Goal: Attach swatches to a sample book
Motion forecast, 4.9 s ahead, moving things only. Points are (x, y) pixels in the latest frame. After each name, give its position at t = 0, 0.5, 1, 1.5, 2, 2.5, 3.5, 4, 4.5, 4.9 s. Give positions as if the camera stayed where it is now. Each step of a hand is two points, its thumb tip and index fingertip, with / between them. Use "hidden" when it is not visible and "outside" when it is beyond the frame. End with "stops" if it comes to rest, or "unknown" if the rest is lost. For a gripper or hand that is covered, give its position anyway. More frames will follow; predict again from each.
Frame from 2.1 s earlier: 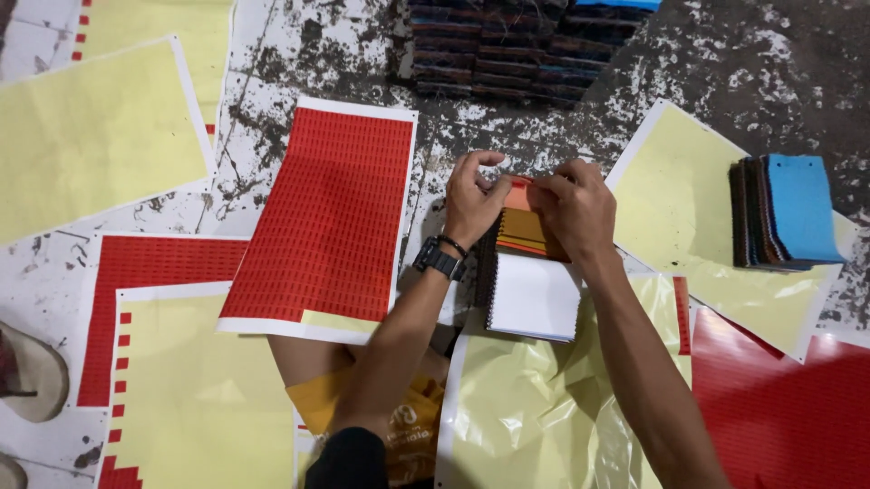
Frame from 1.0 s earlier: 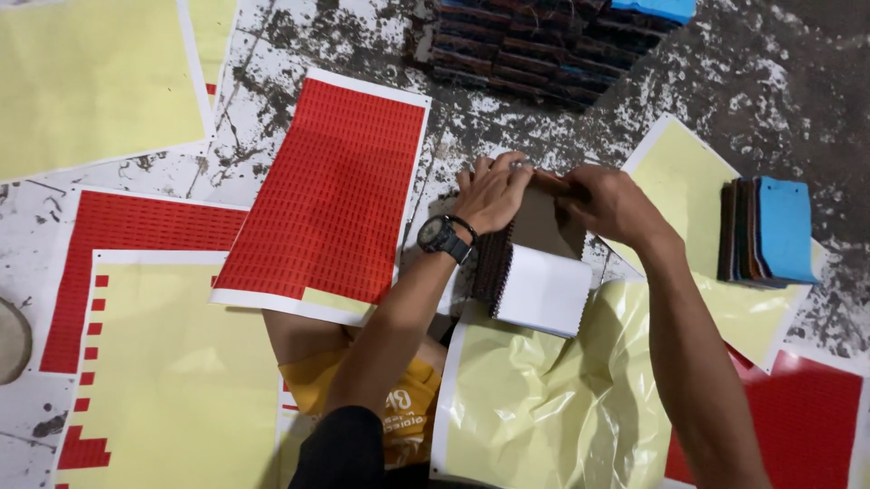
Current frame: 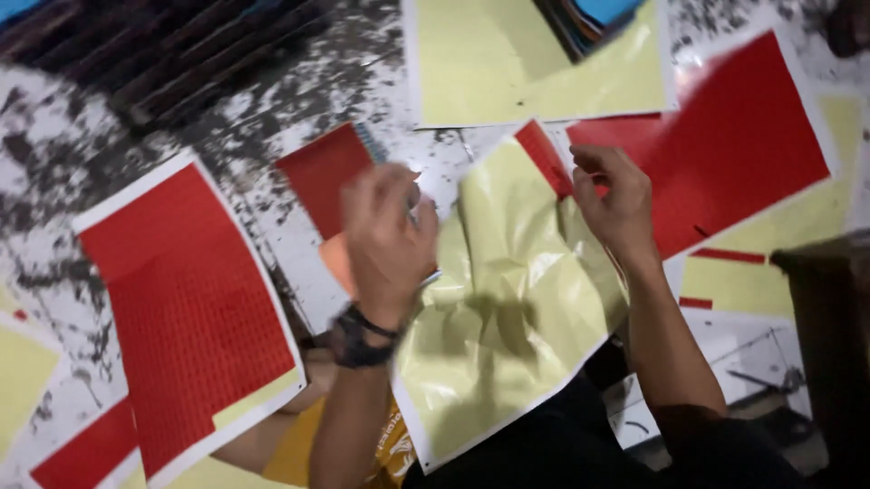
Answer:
crumpled yellow sticker backing sheet: (500, 296) (495, 293) (504, 295) (510, 293) (515, 290) (508, 286) (516, 280) (515, 285) (528, 271) (514, 289)
small red sticker: hidden hidden (563, 189) (555, 192) (535, 177) (518, 174) (516, 145) (492, 151) (480, 142) (475, 154)
small red sticker: hidden hidden hidden hidden hidden (535, 187) (527, 160) (512, 176) (506, 166) (497, 181)
small red sticker: hidden hidden hidden hidden hidden hidden (554, 178) (533, 183) (525, 181) (510, 192)
left hand: (422, 198)/(418, 191) (575, 228)/(552, 184) (559, 209)/(554, 192) (554, 196)/(549, 193) (554, 208)/(532, 176) (545, 201)/(517, 175) (549, 187)/(513, 145) (526, 187)/(501, 159) (492, 160)/(466, 144) (482, 179)/(470, 163)
right hand: (579, 172)/(573, 146) (556, 199)/(566, 187) (561, 192)/(566, 191) (555, 190)/(570, 172) (552, 196)/(561, 188) (548, 186)/(554, 180) (563, 172)/(556, 178) (540, 180)/(550, 171) (520, 223)/(524, 207) (540, 171)/(548, 165)

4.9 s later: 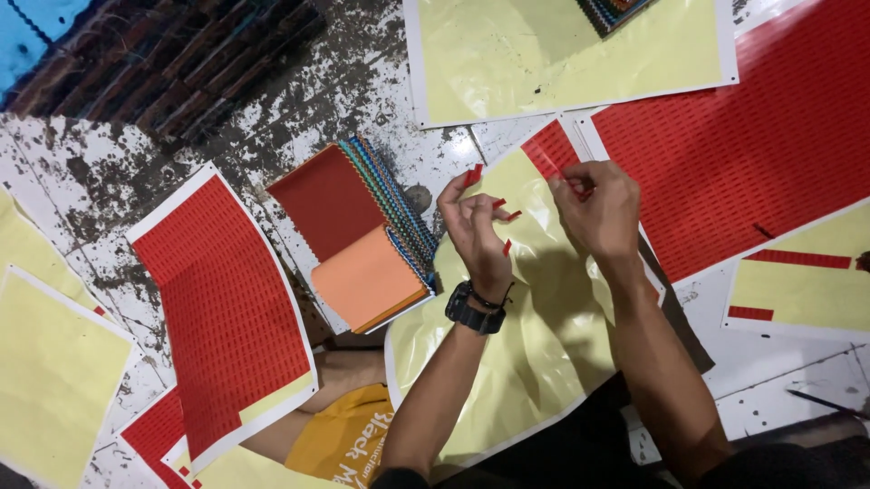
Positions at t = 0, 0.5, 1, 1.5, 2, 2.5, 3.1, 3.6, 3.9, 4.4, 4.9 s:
multicolored fabric swatch book: (355, 232) (355, 232) (355, 232) (355, 232) (358, 242) (364, 237) (357, 247) (366, 239) (373, 232) (375, 231) (358, 247)
small red sticker: (499, 204) (499, 186) hidden hidden hidden hidden hidden hidden hidden hidden hidden
small red sticker: (513, 216) (519, 199) (419, 255) hidden hidden hidden hidden hidden hidden hidden hidden
small red sticker: (506, 247) (489, 242) hidden hidden hidden hidden hidden hidden hidden hidden hidden
small red sticker: hidden hidden hidden (325, 232) (272, 200) (289, 189) hidden hidden hidden hidden hidden
left hand: (481, 201)/(470, 181) (457, 199)/(460, 176) (384, 257)/(426, 252) (273, 302)/(249, 254) (261, 237)/(264, 228) (275, 229)/(274, 208) (261, 237)/(235, 202) (256, 234)/(260, 212) (271, 223)/(282, 208) (241, 234)/(234, 206) (255, 225)/(243, 200)
right hand: (557, 184)/(567, 176) (499, 272)/(506, 262) (461, 241)/(456, 226) (332, 238)/(336, 233) (283, 202)/(294, 196) (301, 193)/(274, 168) (271, 223)/(268, 210) (287, 200)/(290, 196) (306, 200)/(301, 189) (301, 186)/(301, 181) (282, 226)/(283, 221)

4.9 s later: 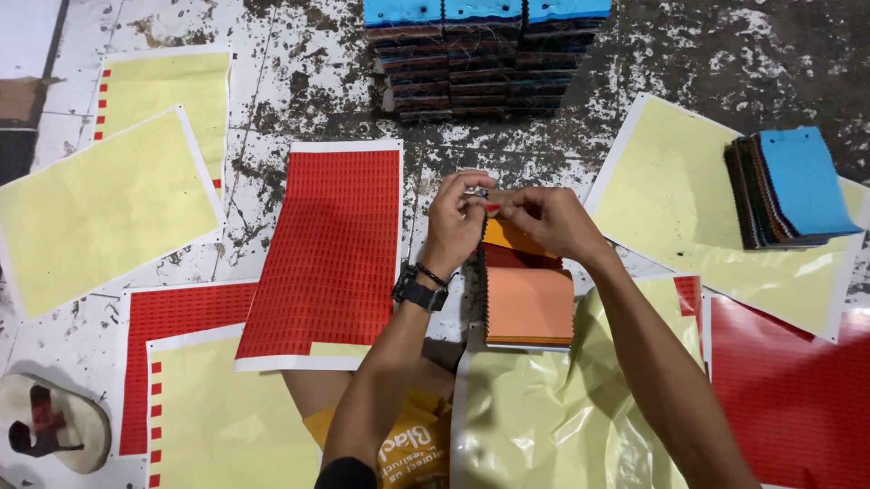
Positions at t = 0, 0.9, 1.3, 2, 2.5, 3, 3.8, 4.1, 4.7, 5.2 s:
left hand: (475, 204)/(494, 182) (465, 212)/(484, 189) (478, 209)/(494, 204) (458, 221)/(480, 202) (459, 218)/(471, 194) (477, 213)/(485, 190) (473, 218)/(490, 206) (476, 223)/(492, 211) (454, 215)/(463, 193) (479, 194)/(485, 182)
right hand: (506, 218)/(503, 215) (507, 210)/(506, 213) (498, 214)/(500, 213) (516, 198)/(522, 205) (510, 228)/(515, 225) (508, 222)/(507, 215) (504, 214)/(501, 207) (496, 219)/(494, 213) (504, 207)/(513, 212) (501, 241)/(498, 231)

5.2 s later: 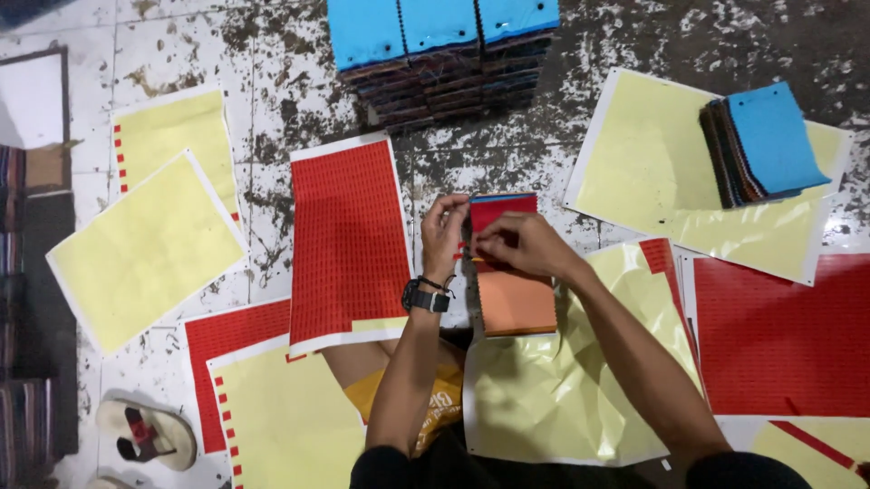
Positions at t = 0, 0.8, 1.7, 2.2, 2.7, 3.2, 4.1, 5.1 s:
small red sticker: (458, 255) hidden hidden (461, 253) (477, 249) hidden hidden hidden
left hand: (462, 207)/(467, 195) (448, 214)/(456, 204) (445, 225)/(462, 210) (460, 205)/(465, 194) (470, 202)/(480, 195) (456, 218)/(463, 195) (466, 214)/(458, 200) (466, 232)/(478, 213)
right hand: (484, 249)/(481, 239) (492, 217)/(489, 217) (496, 209)/(495, 212) (492, 261)/(488, 250) (484, 253)/(482, 249) (485, 218)/(485, 220) (493, 211)/(495, 214) (515, 241)/(501, 213)

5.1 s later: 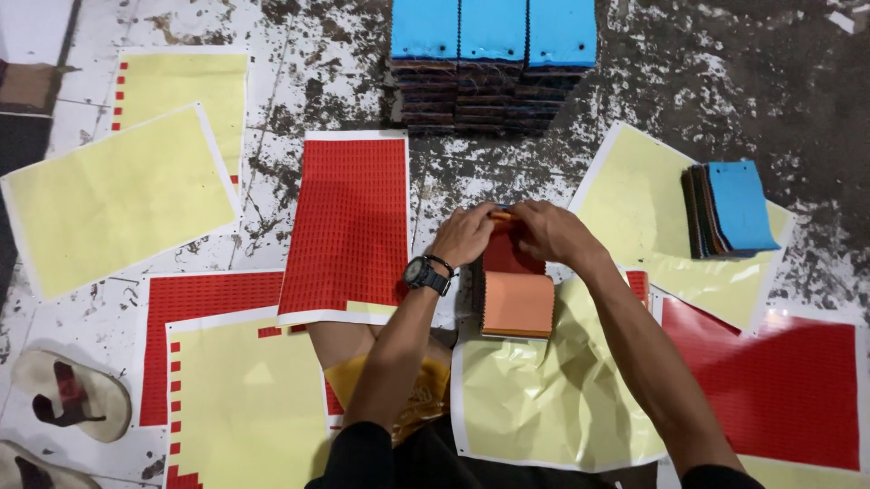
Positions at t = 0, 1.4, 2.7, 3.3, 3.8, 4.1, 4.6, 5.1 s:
crumpled yellow sticker backing sheet: (555, 372) (561, 381) (568, 375) (572, 375) (578, 369) (579, 368) (575, 371) (567, 373)
small red sticker: hidden hidden (631, 295) (617, 276) (617, 268) (609, 269) (612, 270) (617, 270)
left hand: (486, 224)/(496, 211) (640, 342)/(651, 325) (638, 302)/(631, 294) (629, 299)/(614, 277) (632, 299)/(608, 267) (623, 297)/(602, 268) (626, 299)/(604, 269) (624, 306)/(612, 272)
right hand: (521, 246)/(513, 217) (653, 294)/(663, 293) (639, 296)/(645, 295) (634, 291)/(647, 291) (643, 305)/(640, 294) (645, 302)/(644, 289) (635, 286)/(645, 285) (637, 295)/(644, 293)

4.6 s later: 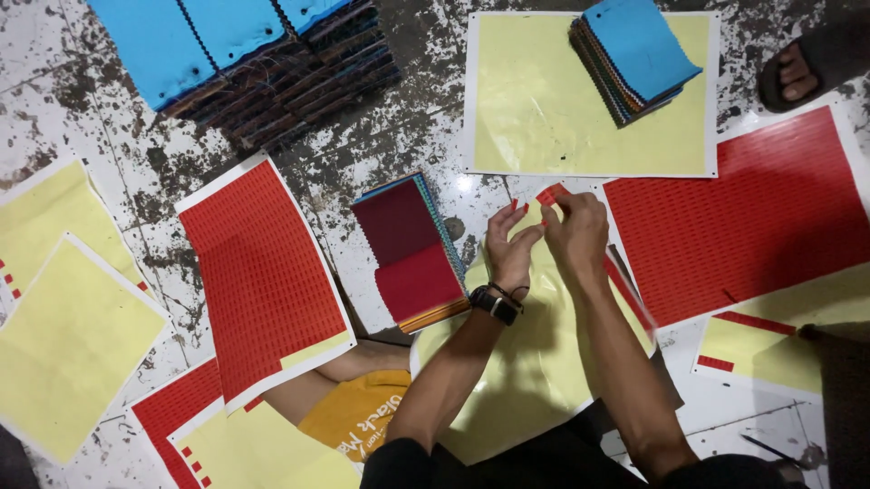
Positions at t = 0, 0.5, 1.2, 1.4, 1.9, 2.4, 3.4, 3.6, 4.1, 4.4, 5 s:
crumpled yellow sticker backing sheet: (523, 323) (518, 327) (522, 331) (524, 333) (530, 334) (528, 333) (508, 338) stops
small red sticker: (514, 205) (518, 204) (517, 195) (511, 196) (497, 195) (500, 203) hidden hidden hidden hidden hidden
small red sticker: hidden hidden (552, 221) (543, 223) (534, 219) (528, 231) hidden hidden hidden hidden hidden
small red sticker: hidden hidden hidden hidden hidden hidden (364, 281) (361, 279) (356, 225) (360, 219) hidden
left hand: (539, 231)/(508, 207) (541, 239)/(516, 207) (548, 226)/(513, 197) (542, 225)/(507, 199) (492, 211)/(491, 197) (497, 222)/(492, 207) (332, 277)/(366, 276) (329, 278)/(363, 276) (337, 267)/(337, 251) (340, 253)/(343, 239) (344, 245)/(343, 221)
right hand: (547, 210)/(558, 202) (555, 215)/(563, 209) (561, 212)/(569, 200) (550, 208)/(556, 202) (514, 252)/(521, 241) (550, 199)/(552, 197) (380, 281)/(374, 272) (379, 276)/(374, 271) (366, 227)/(367, 226) (368, 220)/(371, 216) (368, 213)/(372, 215)

